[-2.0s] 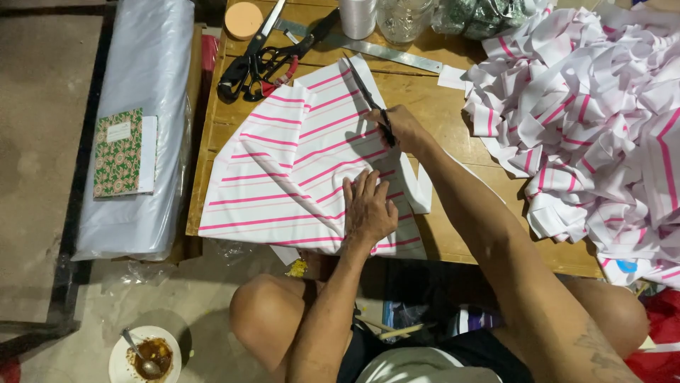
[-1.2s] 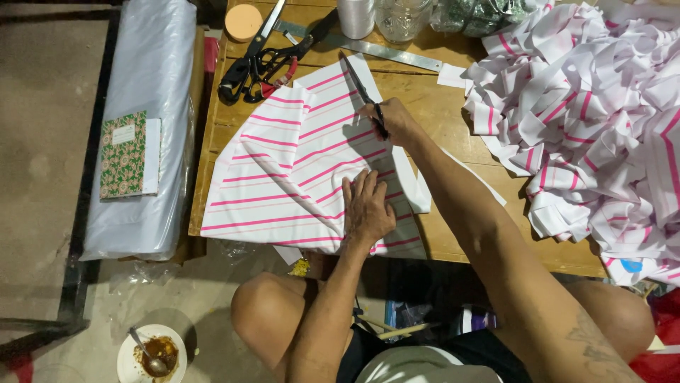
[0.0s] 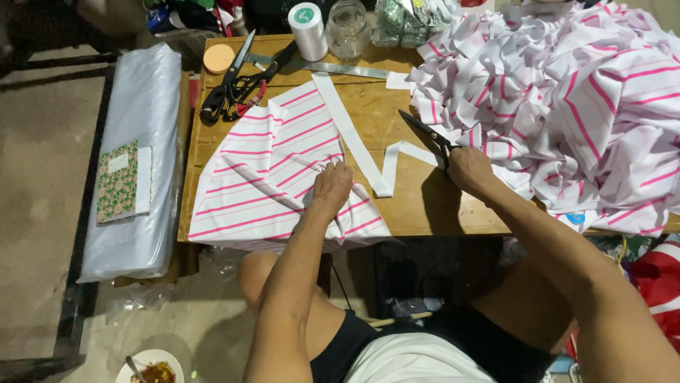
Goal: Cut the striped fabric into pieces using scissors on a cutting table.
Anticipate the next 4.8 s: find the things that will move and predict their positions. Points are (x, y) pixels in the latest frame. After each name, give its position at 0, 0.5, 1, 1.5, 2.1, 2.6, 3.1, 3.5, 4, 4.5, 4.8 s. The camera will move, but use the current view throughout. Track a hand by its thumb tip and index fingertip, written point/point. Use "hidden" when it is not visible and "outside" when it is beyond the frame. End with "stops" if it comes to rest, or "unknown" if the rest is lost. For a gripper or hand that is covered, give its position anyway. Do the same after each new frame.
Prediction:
black tailor's scissors: (438, 143) (446, 161) stops
pink-striped white fabric piece: (282, 176) (283, 183) (286, 183) (299, 182) (345, 184) (360, 180) (326, 161) (318, 171) (318, 179) stops
plain white fabric strip: (374, 179) (374, 179) (373, 199) (496, 70) hidden hidden hidden hidden hidden hidden hidden
left hand: (343, 184)/(345, 178) (322, 162)/(322, 159) (301, 135)/(302, 132) (303, 128)/(303, 126) (283, 137)/(285, 137) (273, 137)/(276, 138) (332, 183)/(324, 146) (314, 174)/(304, 154) (325, 180)/(315, 142) (323, 141)/(317, 137) (330, 121)/(315, 98)
right hand: (454, 167)/(459, 164) (406, 189)/(403, 166) (399, 239)/(394, 239) (469, 100)/(481, 89) (459, 136)/(456, 131) (410, 116)/(410, 86) (386, 213)/(377, 193) (386, 210)/(387, 193) (395, 227)/(389, 198) (398, 237)/(384, 204) (398, 241)/(382, 205)

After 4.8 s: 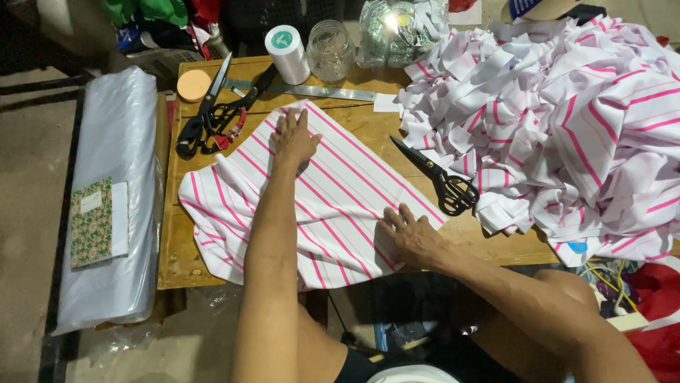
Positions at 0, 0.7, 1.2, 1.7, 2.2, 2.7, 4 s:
black tailor's scissors: (439, 177) (439, 177) (439, 177) (446, 162) (443, 167) (472, 248) (440, 245)
pink-striped white fabric piece: (306, 197) (306, 188) (308, 182) (301, 180) (304, 175) (301, 178) (295, 177)
left hand: (320, 136)/(304, 111) (298, 133)/(283, 120) (316, 137)/(292, 121) (368, 182)/(343, 159) (390, 205)/(364, 179) (389, 206)/(363, 181) (398, 211)/(371, 188)
right hand: (397, 259)/(379, 222) (390, 275)/(375, 235) (372, 292)/(358, 250) (457, 195)/(461, 188) (447, 190)/(455, 184) (465, 266)/(481, 272) (435, 267)/(456, 280)

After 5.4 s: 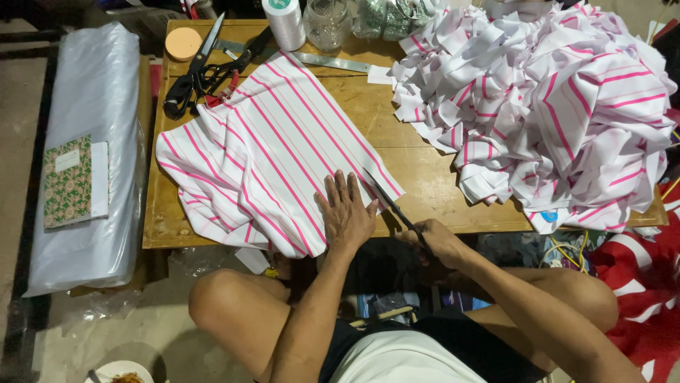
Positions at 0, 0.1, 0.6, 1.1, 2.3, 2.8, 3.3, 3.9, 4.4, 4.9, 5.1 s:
black tailor's scissors: (402, 217) (400, 215) (394, 207) (388, 202) (369, 175) (361, 167) (356, 160) (347, 147) (352, 156) (405, 153) (390, 150)
left hand: (378, 201)/(351, 176) (378, 201)/(352, 175) (378, 203)/(352, 177) (377, 206)/(353, 177) (363, 219)/(353, 179) (368, 215)/(351, 180) (363, 218)/(350, 182) (362, 214)/(353, 207) (364, 214)/(352, 186) (366, 198)/(347, 171) (339, 176)/(322, 145)
right hand: (396, 237)/(410, 245) (393, 234)/(407, 242) (387, 223)/(401, 232) (379, 215)/(393, 226) (363, 191)/(375, 202) (351, 181)/(370, 193) (350, 181)/(363, 190) (341, 160)/(353, 171) (339, 170)/(356, 180) (405, 188)/(414, 191) (410, 187)/(405, 171)

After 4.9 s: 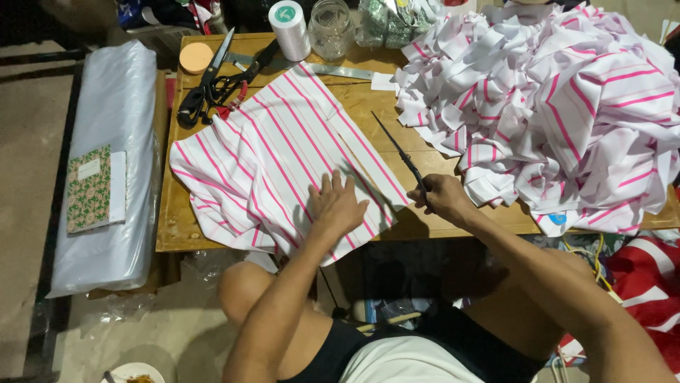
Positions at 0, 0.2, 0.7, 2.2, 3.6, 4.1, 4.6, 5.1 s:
black tailor's scissors: (407, 161) (393, 158) (365, 186) (380, 191) (378, 190) (373, 186) (366, 174) (360, 163)
pink-striped white fabric piece: (283, 168) (289, 170) (291, 177) stops
left hand: (369, 205)/(350, 179) (342, 184)/(326, 154) (342, 209)/(312, 163) (347, 218)/(324, 171) stops
right hand: (408, 195)/(417, 198) (413, 195)/(408, 179) (396, 205)/(393, 195) (370, 206)/(389, 220) (371, 212)/(387, 225) (372, 207)/(385, 217) (360, 192)/(374, 205) (353, 180)/(367, 193)

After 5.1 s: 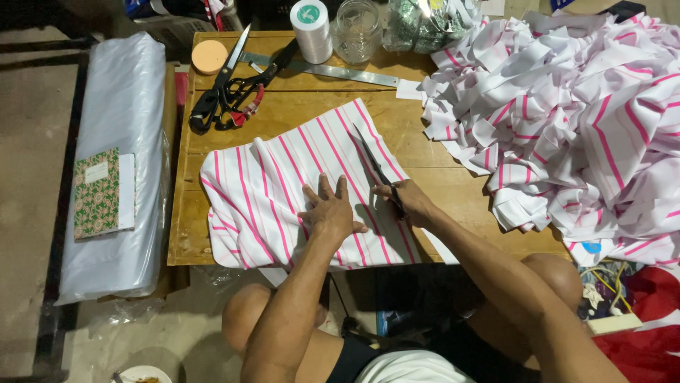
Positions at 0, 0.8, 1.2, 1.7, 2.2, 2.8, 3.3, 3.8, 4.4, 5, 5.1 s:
black tailor's scissors: (378, 170) (375, 165) (371, 157) (368, 150) (367, 147) (365, 144) (369, 145) (446, 170) (553, 183) (503, 200) (487, 207)
pink-striped white fabric piece: (304, 189) (303, 192) (303, 191) (302, 192) (300, 192) (299, 192) (299, 195) (293, 202) (293, 202) (310, 193) (309, 192)
pink-striped fabric strip: (395, 172) (395, 172) (395, 172) (395, 172) (395, 172) (395, 172) (395, 172) (395, 172) (588, 127) hidden hidden
left hand: (365, 230)/(340, 179) (365, 232)/(341, 181) (365, 233)/(341, 182) (365, 233)/(341, 182) (364, 233)/(341, 181) (364, 233)/(340, 182) (363, 232)/(339, 181) (380, 199)/(372, 168) (513, 84)/(511, 92) (373, 176)/(353, 142) (362, 174)/(337, 144)
right hand: (370, 189)/(383, 202) (374, 184)/(384, 196) (364, 171)/(376, 185) (360, 166)/(372, 179) (358, 162)/(370, 175) (359, 161)/(372, 171) (365, 163)/(376, 173) (434, 193)/(448, 208) (525, 199)/(528, 222) (485, 220)/(508, 240) (473, 228)/(499, 248)

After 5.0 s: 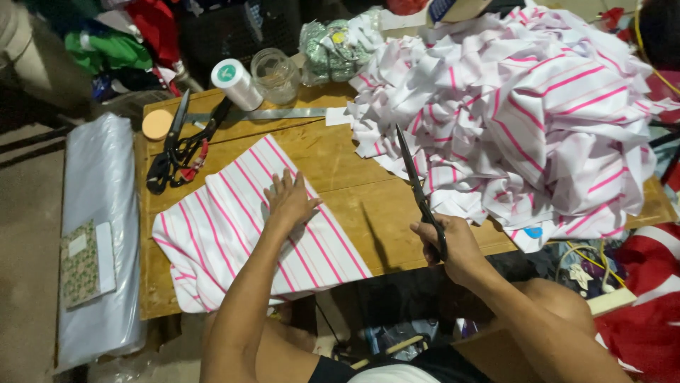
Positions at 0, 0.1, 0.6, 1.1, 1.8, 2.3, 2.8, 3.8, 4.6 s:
black tailor's scissors: (422, 202) (410, 212) (391, 252) (418, 285) (396, 276) (388, 268) (382, 265) (373, 257) (365, 245)
pink-striped white fabric piece: (255, 229) (256, 227) (264, 218) (252, 209) (244, 218) (240, 219) (235, 221) stops
left hand: (321, 199)/(298, 171) (310, 200)/(284, 176) (298, 166)/(275, 146) (290, 169)/(272, 156) (334, 232)/(304, 215) (333, 233)/(307, 218) (334, 235)/(306, 218) (340, 236)/(311, 219) (340, 235)/(312, 218)
right hand: (411, 224)/(433, 239) (402, 234)/(427, 249) (388, 276)/(416, 281) (415, 307)/(438, 314) (395, 300)/(417, 307) (382, 289)/(406, 300) (379, 290)/(403, 301) (367, 277)/(385, 283) (359, 263)/(374, 269)

